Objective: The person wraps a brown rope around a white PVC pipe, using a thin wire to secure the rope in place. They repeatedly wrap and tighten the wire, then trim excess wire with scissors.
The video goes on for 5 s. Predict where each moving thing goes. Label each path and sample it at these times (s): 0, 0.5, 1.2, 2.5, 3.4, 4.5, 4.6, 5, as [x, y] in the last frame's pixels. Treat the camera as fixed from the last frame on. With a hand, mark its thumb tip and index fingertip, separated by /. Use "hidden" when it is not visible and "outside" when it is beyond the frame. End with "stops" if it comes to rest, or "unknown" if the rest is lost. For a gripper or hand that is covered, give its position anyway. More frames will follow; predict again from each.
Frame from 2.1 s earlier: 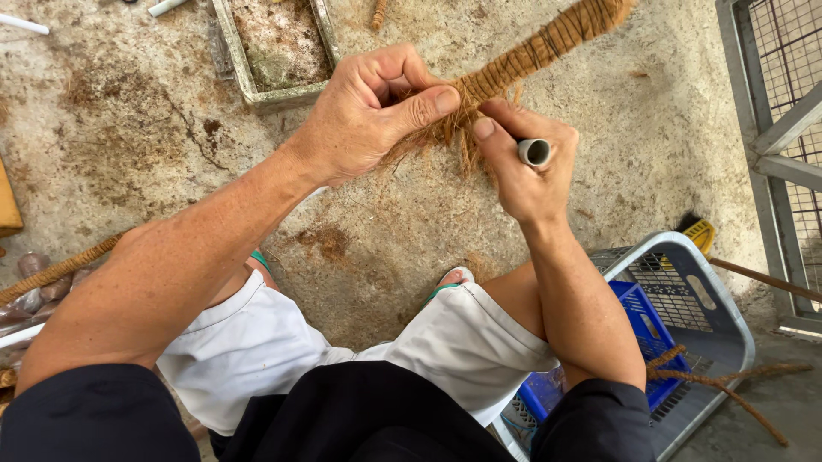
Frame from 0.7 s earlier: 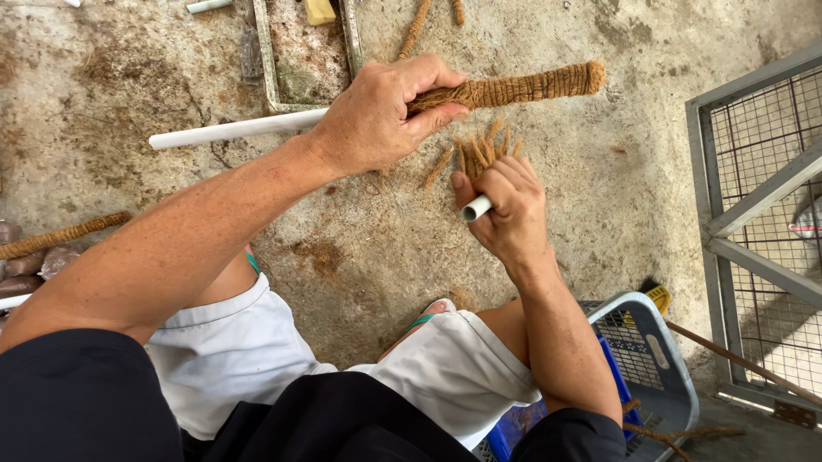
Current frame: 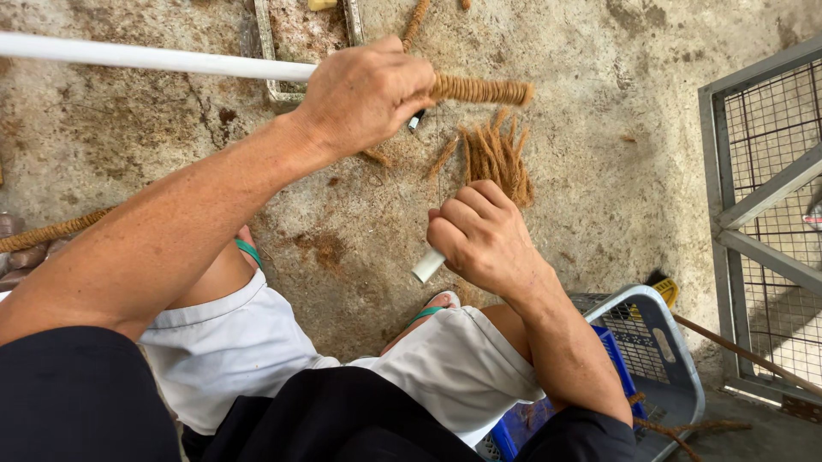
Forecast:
white PVC pipe wrapped in brown coir: [327, 76] [379, 132] [395, 161] [411, 98] [373, 146] [444, 114] [443, 114] [432, 96]
short pipe spool with black wire: [439, 255] [518, 235] [543, 171] [489, 229] [496, 232] [531, 174] [529, 179] [501, 200]
left hand: [432, 105]/[409, 102] [449, 180]/[441, 181] [479, 229]/[465, 212] [451, 123]/[437, 99] [449, 190]/[443, 174] [473, 139]/[465, 104] [472, 140]/[462, 105] [456, 119]/[446, 86]
right hand: [428, 221]/[452, 239] [497, 170]/[518, 205] [498, 163]/[521, 185] [461, 201]/[489, 221] [469, 200]/[495, 214] [494, 157]/[509, 186] [487, 160]/[502, 191] [465, 179]/[489, 201]

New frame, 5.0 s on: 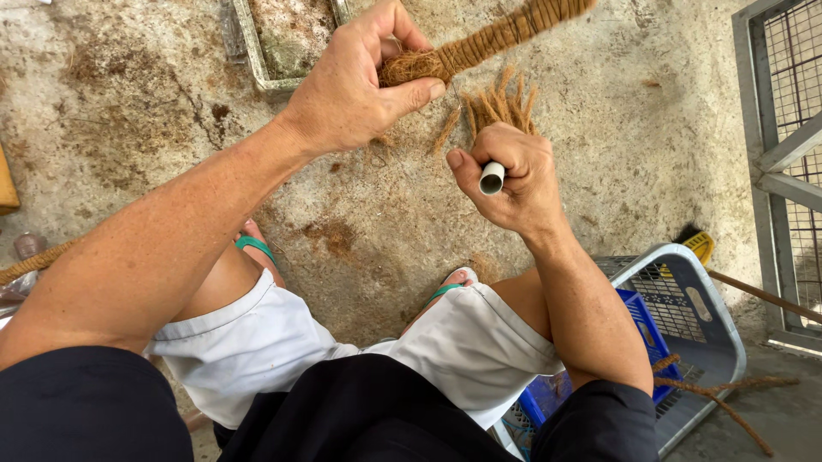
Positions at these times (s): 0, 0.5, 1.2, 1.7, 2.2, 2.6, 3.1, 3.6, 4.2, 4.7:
white PVC pipe wrapped in brown coir: [408, 69] [353, 101] [377, 135] [431, 84] [421, 72] [411, 54] [429, 74] [441, 90] [476, 95] [482, 92]
short pipe spool with black wire: [493, 173] [438, 217] [534, 158] [549, 115] [524, 134] [495, 167] [501, 163] [556, 115] [557, 110] [561, 111]
left hand: [437, 91]/[421, 56] [441, 107]/[429, 91] [450, 181]/[449, 175] [474, 100]/[450, 58] [451, 86]/[447, 51] [449, 68]/[438, 29] [463, 78]/[451, 43] [475, 101]/[466, 74] [487, 130]/[483, 110] [481, 115]/[485, 80]
right hand: [453, 154]/[481, 176] [414, 193]/[454, 207] [480, 170]/[516, 171] [508, 114]/[527, 138] [477, 118]/[496, 155] [459, 138]/[490, 175] [467, 126]/[479, 126] [505, 88]/[526, 74] [507, 86]/[517, 129] [517, 83]/[509, 112]

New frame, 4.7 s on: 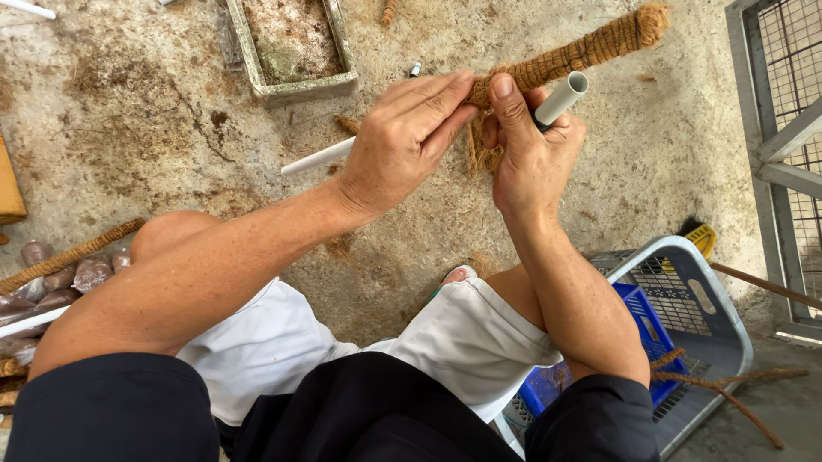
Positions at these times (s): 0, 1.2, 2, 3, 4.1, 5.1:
white PVC pipe wrapped in brown coir: [473, 94] [465, 100] [443, 86] [412, 78] [359, 131] [405, 77]
short pipe spool with black wire: [551, 109] [539, 110] [556, 109] [466, 203] [514, 200] [518, 154]
left hand: [472, 116]/[475, 81] [477, 124]/[476, 75] [469, 106]/[464, 117] [449, 94]/[437, 94] [431, 159]/[429, 142] [438, 103]/[436, 104]
right hand: [506, 84]/[500, 112] [489, 85]/[484, 112] [517, 88]/[509, 84] [427, 175]/[470, 184] [482, 140]/[508, 170] [471, 140]/[501, 162]

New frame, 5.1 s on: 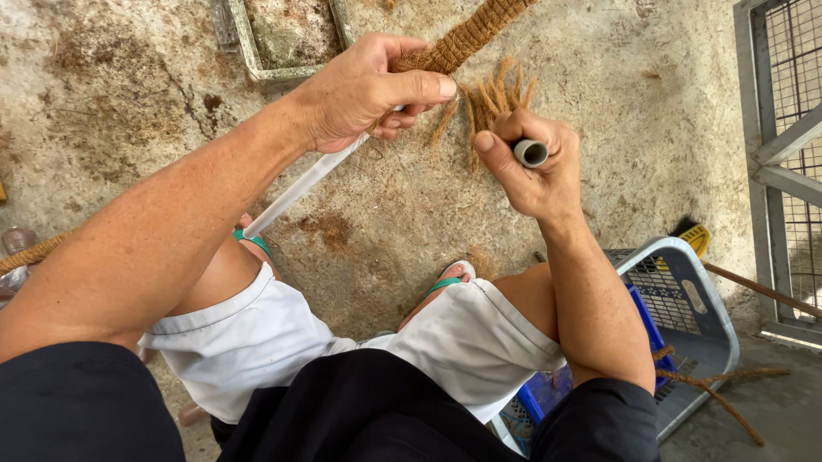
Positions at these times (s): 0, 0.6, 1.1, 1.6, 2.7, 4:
white PVC pipe wrapped in brown coir: [414, 67] [397, 60] [398, 51] [347, 114] [442, 83] [370, 114]
short pipe spool with black wire: [527, 151] [504, 185] [456, 214] [462, 233] [538, 130] [499, 194]
left hand: [447, 95]/[444, 96] [428, 85]/[432, 66] [429, 74]/[414, 50] [430, 134]/[417, 142] [451, 84]/[466, 63] [447, 150]/[445, 150]
right hand: [479, 134]/[508, 159] [462, 161]/[500, 179] [438, 181]/[476, 199] [445, 173]/[474, 203] [493, 125]/[501, 154] [467, 168]/[499, 176]

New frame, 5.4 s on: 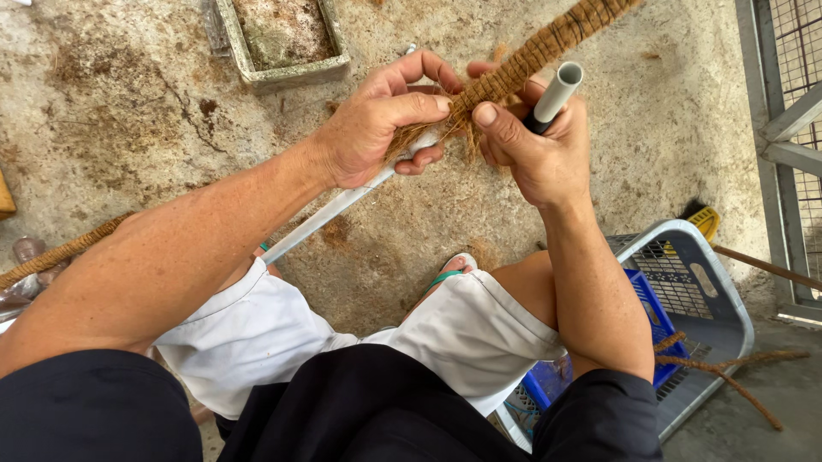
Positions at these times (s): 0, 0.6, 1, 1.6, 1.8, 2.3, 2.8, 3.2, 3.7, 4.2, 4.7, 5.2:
white PVC pipe wrapped in brown coir: [450, 113] [464, 107] [487, 103] [557, 104] [556, 86] [549, 111] [545, 104] [501, 76] [470, 88] [477, 89] [490, 91] [462, 101]
short pipe spool with black wire: [548, 104] [540, 104] [560, 105] [628, 111] [635, 96] [627, 135] [613, 130] [580, 75] [529, 71] [544, 73] [567, 77] [522, 88]
loose brown coir strand: [425, 103] [425, 103] [425, 103] [425, 103] [425, 103] [425, 103] [295, 32] [292, 51] [334, 113] [289, 119] [363, 125] [385, 131]
left hand: [443, 104]/[451, 91] [439, 102]/[460, 96] [433, 102]/[441, 68] [295, 109]/[296, 103] [304, 134]/[311, 128] [340, 115]/[357, 98] [333, 110]/[336, 106] [370, 86]/[362, 82] [377, 99]/[371, 96] [340, 122]/[351, 96] [393, 132]/[387, 102] [404, 125]/[412, 121]
right hand: [485, 113]/[489, 88] [476, 104]/[512, 135] [500, 98]/[514, 127] [568, 94]/[577, 127] [574, 80]/[588, 124] [563, 109]/[576, 151] [544, 110]/[559, 115] [510, 68]/[540, 108] [468, 76]/[498, 109] [481, 79]/[494, 101] [501, 79]/[518, 105] [462, 93]/[487, 118]

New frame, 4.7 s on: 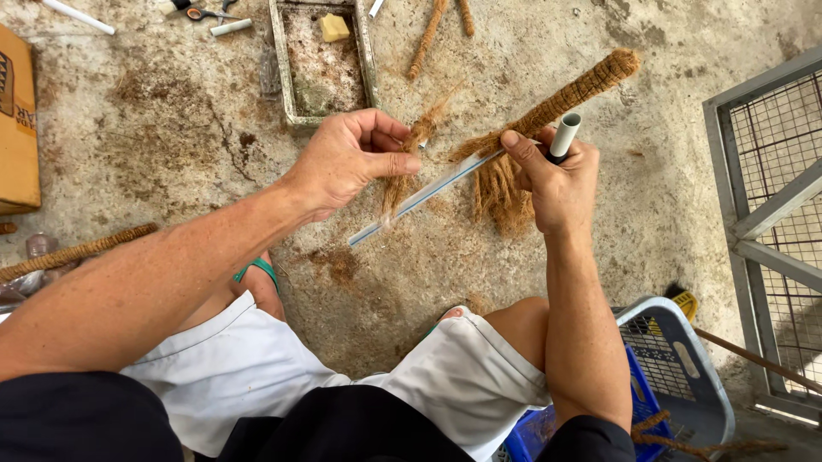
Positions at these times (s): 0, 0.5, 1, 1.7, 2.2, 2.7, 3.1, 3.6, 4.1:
white PVC pipe wrapped in brown coir: [498, 144] [474, 149] [491, 143] [493, 142] [486, 144] [478, 149] [475, 151] [470, 151] [463, 152]
short pipe spool with black wire: [561, 141] [525, 145] [545, 142] [548, 139] [541, 140] [533, 143] [530, 145] stops
loose brown coir strand: [408, 154] [422, 161] [421, 168] [429, 177] [438, 181] [454, 181] [469, 174] [462, 166] [455, 162]
left hand: [414, 166]/[411, 141] [423, 162]/[429, 160] [422, 159]/[416, 151] [430, 200]/[453, 156] [436, 207]/[453, 176] [446, 200]/[454, 172] [461, 187]/[466, 171] [461, 179]/[448, 172] [463, 172]/[467, 134]
right hand: [508, 136]/[520, 158] [475, 142]/[493, 165] [494, 135]/[510, 158] [500, 131]/[512, 150] [492, 136]/[506, 159] [484, 139]/[502, 164] [480, 141]/[501, 165] [474, 143]/[489, 166] [472, 144]/[489, 166]

